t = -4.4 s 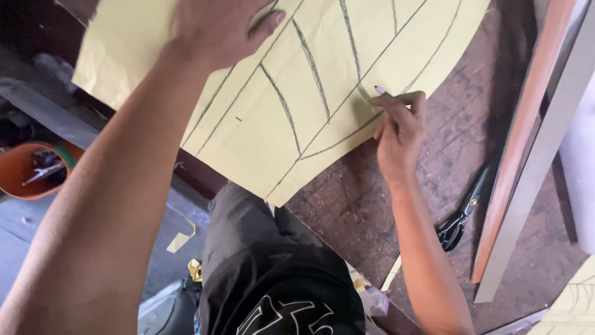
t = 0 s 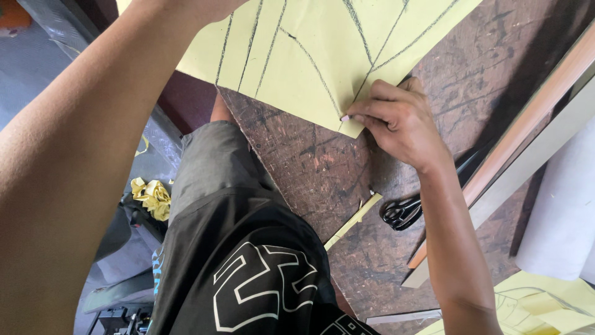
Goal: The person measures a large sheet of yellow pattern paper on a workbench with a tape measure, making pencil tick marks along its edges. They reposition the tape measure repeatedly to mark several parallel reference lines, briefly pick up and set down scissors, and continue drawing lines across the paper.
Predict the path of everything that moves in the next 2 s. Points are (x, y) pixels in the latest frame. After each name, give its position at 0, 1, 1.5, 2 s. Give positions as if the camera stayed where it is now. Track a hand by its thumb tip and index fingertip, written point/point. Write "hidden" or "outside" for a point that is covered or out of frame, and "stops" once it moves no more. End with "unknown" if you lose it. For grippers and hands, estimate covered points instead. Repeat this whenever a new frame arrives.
short black marking pencil: (347, 118) (292, 30) (336, 98) (347, 116)
right hand: (359, 122)/(349, 114) (310, 27)/(300, 23) (347, 97)/(338, 92) (359, 118)/(350, 110)

